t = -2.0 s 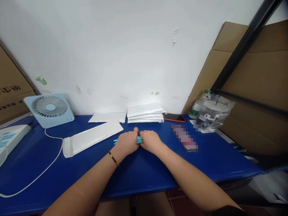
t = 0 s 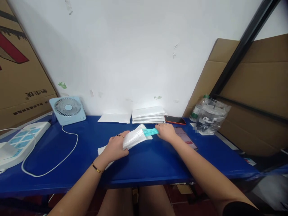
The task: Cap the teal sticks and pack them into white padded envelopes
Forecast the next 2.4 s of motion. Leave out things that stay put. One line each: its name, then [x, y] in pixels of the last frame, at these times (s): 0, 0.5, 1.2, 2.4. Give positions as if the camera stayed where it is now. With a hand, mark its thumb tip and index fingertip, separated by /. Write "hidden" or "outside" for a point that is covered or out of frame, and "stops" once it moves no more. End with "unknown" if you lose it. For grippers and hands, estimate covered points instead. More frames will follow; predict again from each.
bundle of teal sticks: [152, 131] [150, 142] [145, 140] hidden
white padded envelope: [125, 143] [125, 146] [123, 146] [131, 154]
left hand: [126, 149]/[131, 133] [137, 145]/[139, 139] [142, 147]/[141, 140] [133, 185]/[140, 184]
right hand: [159, 132]/[158, 130] [153, 140]/[143, 132] [145, 130]/[138, 128] [140, 177]/[132, 158]

